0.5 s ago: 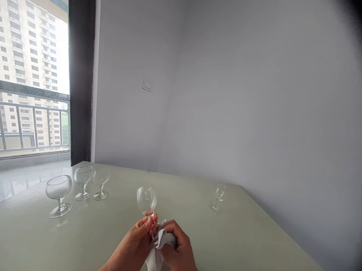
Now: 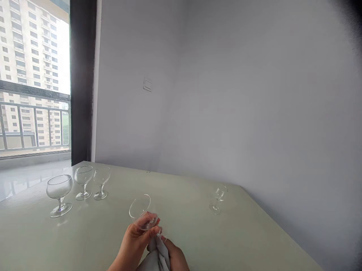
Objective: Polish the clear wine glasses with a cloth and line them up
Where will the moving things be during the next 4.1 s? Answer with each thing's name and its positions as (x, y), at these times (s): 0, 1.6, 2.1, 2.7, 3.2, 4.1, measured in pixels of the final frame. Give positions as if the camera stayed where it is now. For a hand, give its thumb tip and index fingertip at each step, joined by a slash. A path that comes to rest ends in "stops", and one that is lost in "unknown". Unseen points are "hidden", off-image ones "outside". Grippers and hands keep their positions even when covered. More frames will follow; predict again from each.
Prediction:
clear wine glass: (145, 216) (235, 199) (232, 201) stops
clear wine glass: (101, 182) (101, 182) (101, 182) (101, 182) (104, 183) (166, 229)
white polishing cloth: (157, 257) hidden hidden (160, 248) (169, 239) (175, 236)
right hand: (159, 235)/(152, 248) (227, 207)/(229, 210) (228, 208)/(231, 209) (171, 231)/(171, 232) (175, 231)/(178, 236) (167, 265)/(165, 228)

